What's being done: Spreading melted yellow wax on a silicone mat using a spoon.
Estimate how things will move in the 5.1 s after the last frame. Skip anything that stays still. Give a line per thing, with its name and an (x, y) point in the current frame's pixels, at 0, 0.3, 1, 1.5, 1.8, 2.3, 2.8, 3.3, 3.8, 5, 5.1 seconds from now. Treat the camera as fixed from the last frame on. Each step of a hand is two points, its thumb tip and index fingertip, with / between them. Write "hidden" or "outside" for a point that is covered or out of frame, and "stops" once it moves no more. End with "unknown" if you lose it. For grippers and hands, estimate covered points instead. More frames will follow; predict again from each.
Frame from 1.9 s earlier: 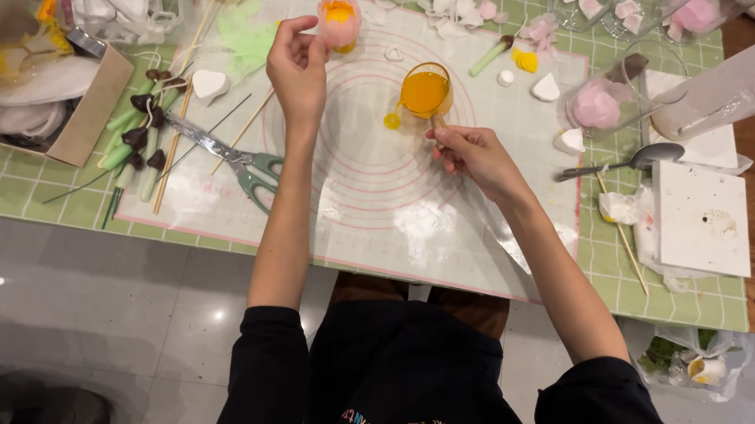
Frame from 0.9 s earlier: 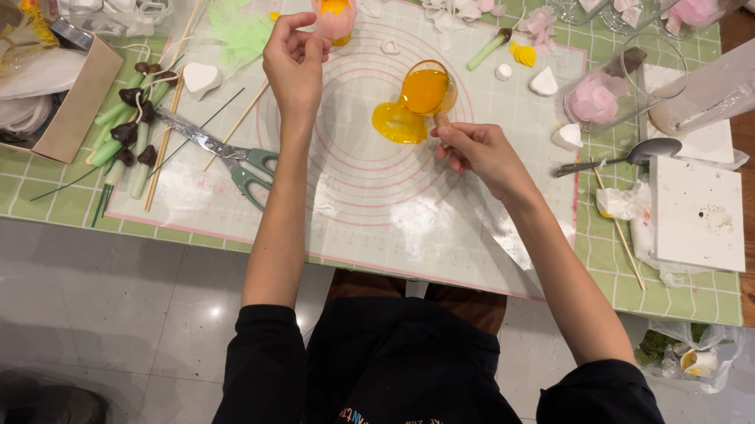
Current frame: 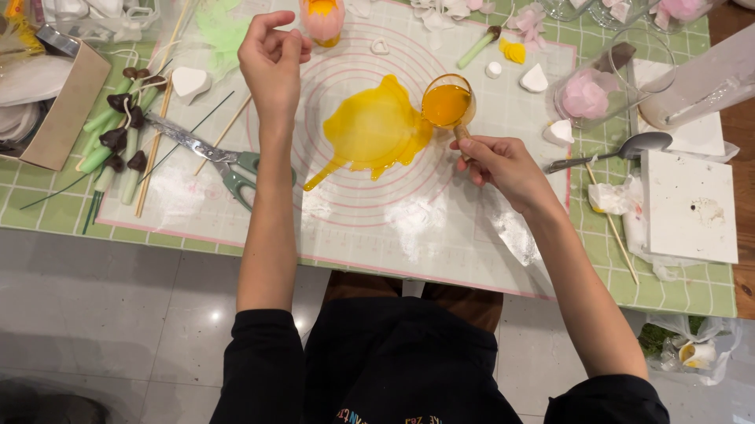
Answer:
small glass cup with wooden handle: (448, 104) (465, 103) (641, 165) (668, 187) stops
metal spoon: (619, 152) (619, 152) (605, 159) (646, 157) (640, 138) (666, 151) (514, 45) (343, 108) (375, 108) (358, 106) (338, 115)
crumpled white tissue: (610, 198) (610, 198) (610, 198) (610, 198) (610, 198) (564, 191) (595, 186) stops
left hand: (293, 31)/(291, 17) (296, 33)/(294, 19) (548, 168)/(557, 166) (572, 158)/(582, 155) (566, 145)/(577, 139) (593, 155)/(593, 147) (450, 100)/(460, 97) (316, 133)/(304, 118) (347, 121)/(345, 114) (337, 123)/(335, 117) (316, 134)/(313, 126)
right hand: (464, 142)/(451, 150) (486, 141)/(465, 149) (651, 205)/(620, 197) (676, 217)/(646, 210) (681, 216)/(654, 227) (579, 182)/(585, 169) (545, 169)/(550, 147) (499, 145)/(498, 134) (489, 144)/(490, 138) stops

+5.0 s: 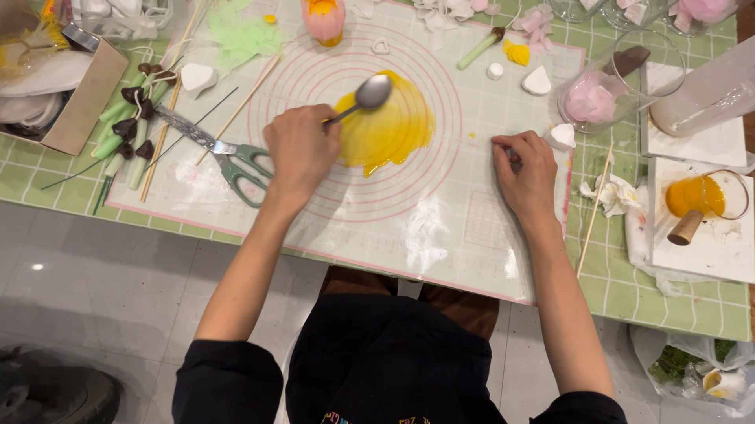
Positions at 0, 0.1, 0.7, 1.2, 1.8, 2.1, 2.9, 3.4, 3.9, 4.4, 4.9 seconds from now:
metal spoon: (353, 107) (332, 116) (313, 123) (303, 143) (294, 168) (305, 176) (356, 185) (367, 171) (380, 162) (384, 130) (384, 159)
left hand: (338, 124)/(337, 119) (318, 135)/(315, 127) (295, 140)/(290, 133) (283, 167)/(277, 157) (276, 196)/(271, 186) (285, 208)/(280, 197) (327, 208)/(328, 195) (338, 190)/(339, 179) (349, 173)/(349, 163) (356, 141)/(358, 133) (351, 164)/(353, 155)

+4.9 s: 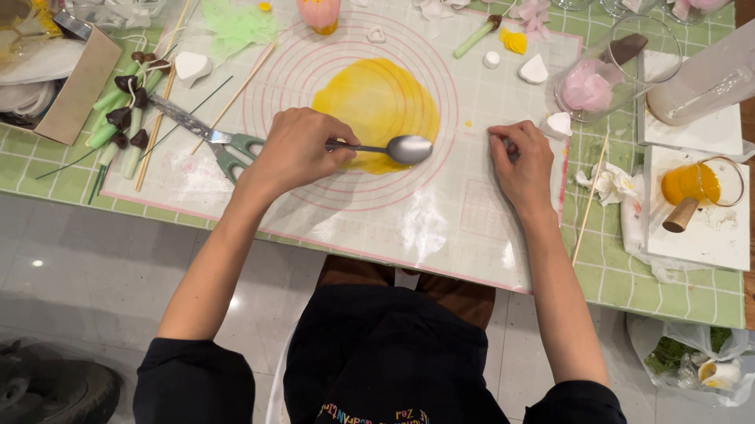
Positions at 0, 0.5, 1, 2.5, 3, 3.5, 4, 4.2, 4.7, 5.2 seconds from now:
metal spoon: (382, 148) (367, 87) (376, 92) (284, 142) (306, 171) (281, 155) (314, 171) (302, 151) (309, 150) (310, 140)
left hand: (348, 153)/(351, 144) (347, 99)/(348, 90) (352, 98)/(353, 92) (264, 167)/(259, 157) (281, 198)/(277, 185) (262, 180)/(258, 170) (283, 193)/(281, 182) (277, 179)/(276, 166) (282, 173)/(281, 162) (285, 166)/(281, 153)
right hand: (494, 138)/(492, 132) (495, 139)/(492, 133) (493, 139)/(491, 131) (492, 138)/(490, 131) (492, 138)/(489, 131) (493, 137)/(491, 131) (709, 188)/(697, 188) (735, 224)/(708, 242) (702, 203)/(651, 199) (696, 207)/(667, 207)

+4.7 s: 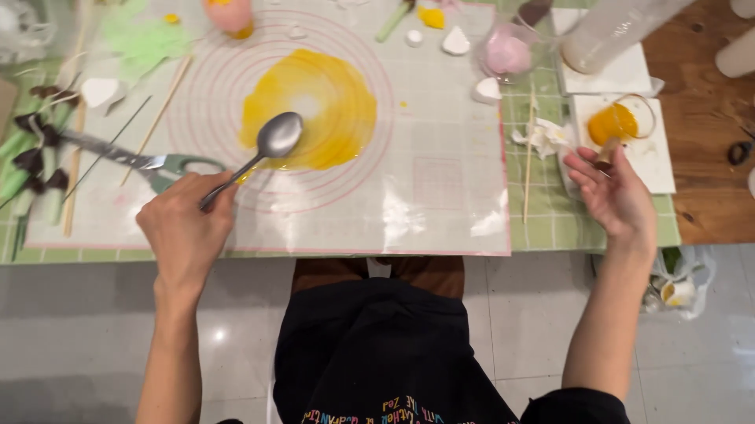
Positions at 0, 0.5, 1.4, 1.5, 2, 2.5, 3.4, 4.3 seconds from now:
small glass cup with wooden handle: (618, 124) (614, 118) (324, 63) (316, 65) (302, 73) (312, 62) (350, 37) (406, 43)
metal spoon: (256, 158) (255, 148) (225, 130) (224, 130) (229, 129) (255, 141) (289, 136) (307, 102)
left hand: (232, 186)/(229, 175) (233, 178)/(226, 165) (211, 163)/(201, 154) (210, 163)/(200, 154) (212, 164)/(202, 155) (234, 168)/(227, 158) (268, 160)/(267, 151) (290, 118)/(292, 112)
right hand: (622, 148)/(582, 153) (618, 153)/(596, 157) (384, 97)/(377, 115) (375, 98)/(370, 117) (359, 101)/(358, 121) (371, 90)/(369, 111) (404, 64)/(390, 86) (448, 77)/(433, 96)

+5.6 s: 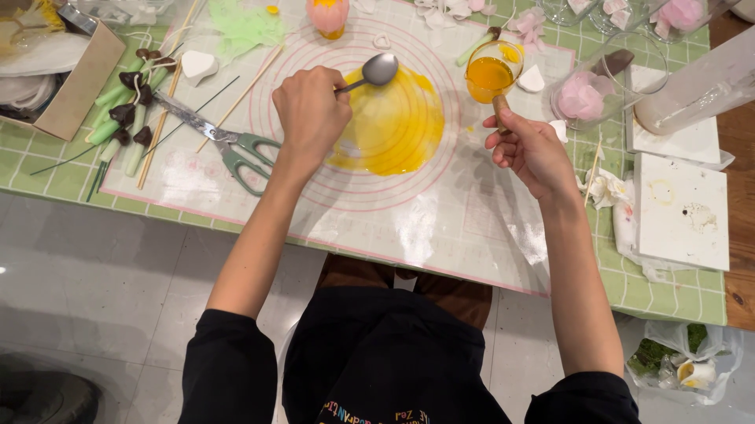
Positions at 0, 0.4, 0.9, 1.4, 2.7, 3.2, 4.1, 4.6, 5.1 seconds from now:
small glass cup with wooden handle: (493, 73) (481, 73) (476, 71) (414, 61) (379, 97) (382, 104) (367, 101) (441, 81) (533, 83)
metal spoon: (359, 82) (378, 80) (392, 109) (313, 92) (297, 97) (298, 96) (295, 96) (306, 97) (299, 104)
left hand: (341, 92)/(342, 88) (360, 87)/(360, 82) (368, 118)/(369, 113) (291, 112)/(283, 98) (277, 117)/(268, 107) (277, 116)/(268, 107) (274, 118)/(266, 109) (284, 118)/(277, 109) (276, 128)/(270, 117)
right hand: (507, 112)/(488, 126) (497, 112)/(479, 125) (492, 110)/(475, 124) (435, 96)/(427, 112) (411, 130)/(405, 148) (411, 136)/(408, 156) (400, 133)/(393, 154) (468, 119)/(452, 136) (556, 124)/(532, 137)

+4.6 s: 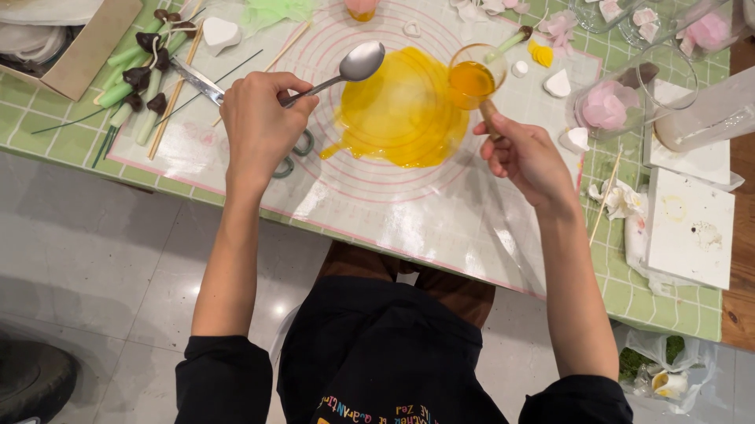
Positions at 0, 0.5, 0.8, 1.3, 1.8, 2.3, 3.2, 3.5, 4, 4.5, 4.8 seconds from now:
small glass cup with wooden handle: (475, 77) (565, 88) (581, 112) (553, 106) stops
metal spoon: (336, 79) (329, 85) (373, 112) (381, 155) (354, 146) (332, 129) (339, 149) (331, 129) (380, 146) (347, 86) (356, 87)
left hand: (311, 99)/(304, 89) (302, 109)/(297, 96) (343, 127)/(342, 118) (345, 160)/(346, 150) (318, 153)/(320, 141) (300, 145)/(299, 131) (302, 157)/(302, 143) (299, 144)/(300, 130) (346, 150)/(347, 136) (324, 104)/(319, 92) (334, 101)/(333, 92)
right hand: (499, 118)/(479, 134) (584, 132)/(557, 142) (600, 153)/(572, 160) (570, 151)/(546, 156) stops

